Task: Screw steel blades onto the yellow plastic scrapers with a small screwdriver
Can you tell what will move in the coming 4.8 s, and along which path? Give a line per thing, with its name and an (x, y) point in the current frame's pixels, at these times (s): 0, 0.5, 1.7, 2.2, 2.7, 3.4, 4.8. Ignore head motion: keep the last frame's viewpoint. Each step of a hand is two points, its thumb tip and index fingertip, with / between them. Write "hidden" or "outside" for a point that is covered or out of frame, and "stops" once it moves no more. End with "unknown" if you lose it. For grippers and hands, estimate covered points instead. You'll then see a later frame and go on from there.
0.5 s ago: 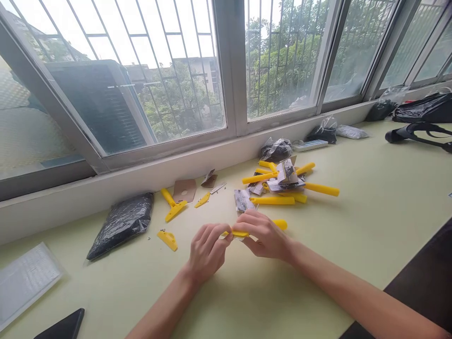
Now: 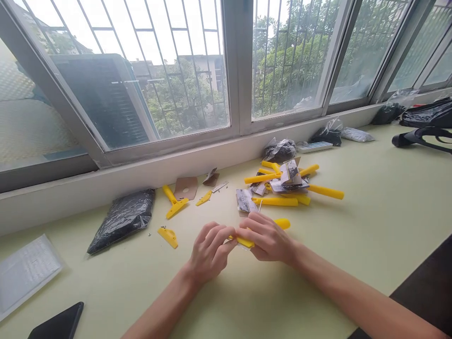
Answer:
yellow plastic scraper: (249, 239) (246, 236) hidden (257, 232) (269, 234) (261, 235) (259, 230)
yellow clamp plate: (168, 237) (168, 237) (157, 234) (166, 229) (172, 225) (230, 240) (231, 240)
small screwdriver: (260, 206) (258, 208) (208, 233) (191, 220) (218, 207) hidden (273, 227)
steel blade: hidden hidden hidden (229, 228) hidden hidden (230, 216)
right hand: (247, 237)/(236, 239) (241, 238)/(244, 243) (160, 251)/(166, 251) (160, 247)/(161, 250) (184, 223)/(188, 228) (228, 234)/(227, 232) (227, 267)/(224, 227)

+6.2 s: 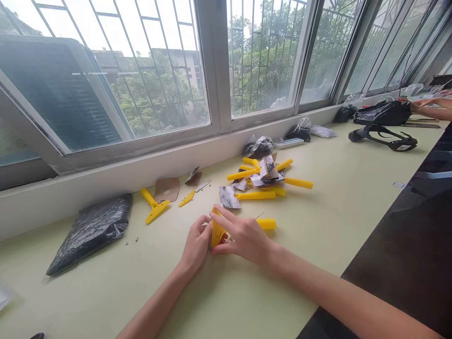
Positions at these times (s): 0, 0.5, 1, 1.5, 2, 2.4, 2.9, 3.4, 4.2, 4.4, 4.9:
yellow plastic scraper: (258, 224) (259, 223) (262, 222) (253, 223) (251, 221) (250, 221) (251, 222) (250, 222) (231, 229) stops
small screwdriver: (258, 217) (259, 215) (264, 215) (261, 221) (265, 225) (263, 225) (264, 224) (254, 220) (237, 212) (240, 200) (172, 170)
right hand: (212, 252)/(211, 216) (212, 250)/(212, 227) (210, 256)/(217, 219) (210, 250)/(214, 213) (212, 250)/(215, 213) (211, 248)/(216, 213) (212, 251)/(216, 216) (214, 254)/(217, 208) (236, 219)/(224, 208) (235, 199)/(224, 201) (158, 171)/(184, 178)

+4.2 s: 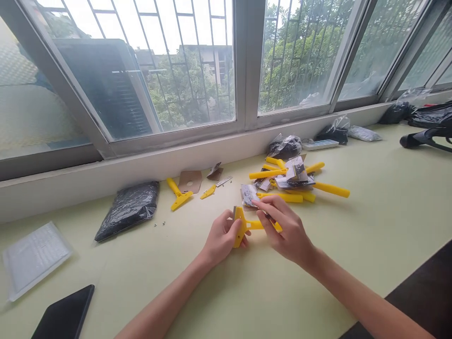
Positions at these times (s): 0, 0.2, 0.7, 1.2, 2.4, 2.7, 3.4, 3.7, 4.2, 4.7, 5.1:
yellow plastic scraper: (254, 226) (255, 224) (254, 225) (251, 225) (268, 223) (267, 223) (269, 223) (269, 223) (265, 225) (262, 226) (261, 224)
yellow clamp plate: (239, 227) (238, 226) (240, 225) (238, 225) (267, 247) (267, 247) (271, 247) (271, 247) (271, 246) (271, 244) (268, 240)
small screwdriver: (264, 210) (271, 197) (201, 161) (210, 177) (286, 228) (286, 229) (292, 227) (295, 222) (241, 176) (226, 180) (227, 179)
steel blade: (234, 215) (233, 214) (235, 215) (233, 215) (268, 256) (268, 256) (274, 256) (274, 256) (274, 254) (272, 252) (269, 246)
left hand: (245, 218)/(237, 224) (244, 217)/(237, 224) (243, 218)/(237, 225) (242, 217)/(236, 224) (260, 249)/(258, 251) (260, 249)/(257, 252) (259, 248)/(265, 247) (258, 247)/(267, 246) (257, 246)/(264, 244) (257, 246)/(263, 242) (254, 244)/(261, 241)
right hand: (261, 216)/(250, 204) (265, 196)/(254, 197) (189, 161)/(211, 170) (204, 174)/(216, 183) (296, 206)/(292, 223) (296, 208)/(293, 225) (305, 204)/(299, 221) (312, 201)/(304, 217) (246, 166)/(244, 177) (226, 171)/(229, 179) (230, 167)/(232, 176)

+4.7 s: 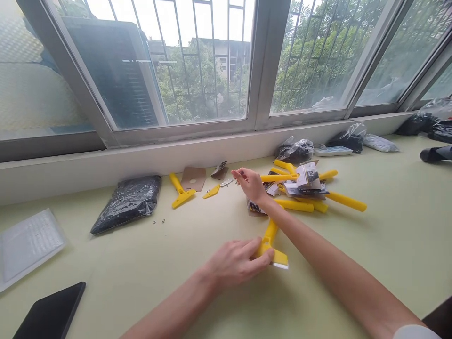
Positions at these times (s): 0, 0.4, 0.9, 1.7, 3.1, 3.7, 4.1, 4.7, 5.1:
yellow plastic scraper: (270, 235) (268, 233) (268, 227) (266, 228) (252, 221) (257, 224) (252, 225) stops
yellow clamp plate: (278, 257) (275, 252) (268, 241) (271, 246) (236, 226) stops
small screwdriver: (232, 181) (233, 180) (237, 179) (239, 179) (255, 215) (262, 209) (256, 220) (257, 222) (258, 223)
steel blade: (280, 266) (276, 259) (269, 247) (272, 253) (231, 213) (231, 212) (232, 212) (235, 211) (236, 210)
left hand: (263, 258)/(269, 253) (260, 255)/(267, 252) (257, 248)/(265, 249) (256, 252)/(264, 251) (243, 215)/(238, 217) (244, 215)/(241, 218) (245, 217)/(242, 217) (246, 220)/(249, 221) (245, 218)/(248, 220)
right hand: (233, 172)/(235, 180) (239, 168)/(239, 177) (244, 169)/(245, 178) (247, 167)/(247, 177) (268, 210)/(261, 218) (282, 205)/(272, 211) (256, 220)/(246, 216) (250, 219)/(241, 221) (251, 217)/(243, 222)

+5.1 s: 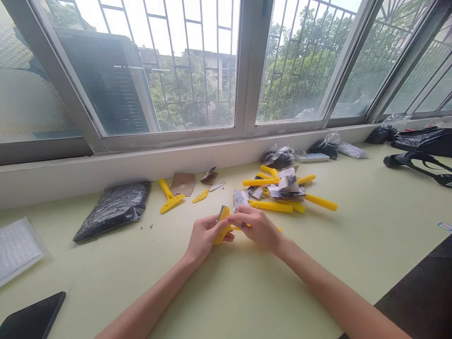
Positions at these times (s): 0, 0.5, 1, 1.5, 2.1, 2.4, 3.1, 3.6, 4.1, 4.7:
yellow plastic scraper: (236, 228) (239, 228) (237, 229) (243, 230) (240, 232) (241, 232) (256, 232) (254, 231) (241, 227) (238, 228)
yellow clamp plate: (223, 226) (226, 228) (227, 227) (231, 226) (231, 227) (232, 229) (237, 229) (232, 231) (225, 231) (226, 233)
small screwdriver: (242, 224) (242, 224) (244, 224) (247, 215) (247, 221) (248, 222) (251, 228) (247, 220) (233, 199) (236, 204)
steel blade: (221, 213) (224, 214) (225, 215) (229, 216) (229, 221) (229, 221) (233, 228) (227, 222) (218, 232) (219, 234)
left hand: (229, 220)/(233, 222) (231, 225)/(236, 224) (232, 223)/(238, 223) (234, 225)/(241, 221) (237, 231)/(244, 224) (237, 231)/(243, 226) (237, 236)/(242, 233) (236, 229)/(236, 230) (232, 224)/(227, 225) (233, 225)/(229, 226)
right hand: (235, 219)/(228, 224) (233, 221)/(232, 225) (233, 222)/(233, 224) (232, 219)/(236, 213) (235, 225)/(234, 222) (235, 226)/(234, 224) (240, 235)/(238, 231) (237, 226)/(234, 217) (238, 179)/(233, 194) (235, 190)/(234, 206)

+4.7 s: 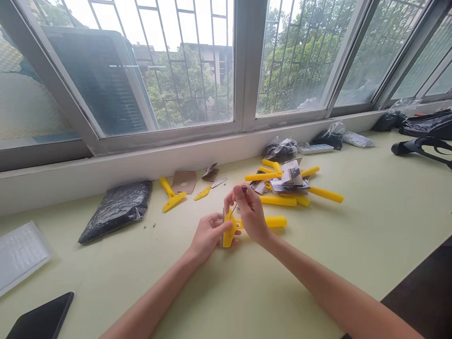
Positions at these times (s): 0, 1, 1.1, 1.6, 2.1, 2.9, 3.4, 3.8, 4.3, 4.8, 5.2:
small screwdriver: (238, 201) (228, 202) (229, 201) (232, 204) (232, 201) (232, 203) (234, 210) (233, 205) (233, 208) (237, 205) (233, 209)
steel blade: (222, 231) (223, 234) (223, 234) (224, 221) (225, 218) (222, 220) stops
right hand: (236, 186)/(236, 202) (223, 205)/(216, 198) (227, 205)/(215, 195) (224, 207)/(224, 205) (231, 204)/(220, 194) (238, 201)/(225, 187) (228, 205)/(231, 205) (238, 203)/(221, 191) (230, 208)/(226, 201) (229, 206)/(238, 202) (232, 207)/(226, 207)

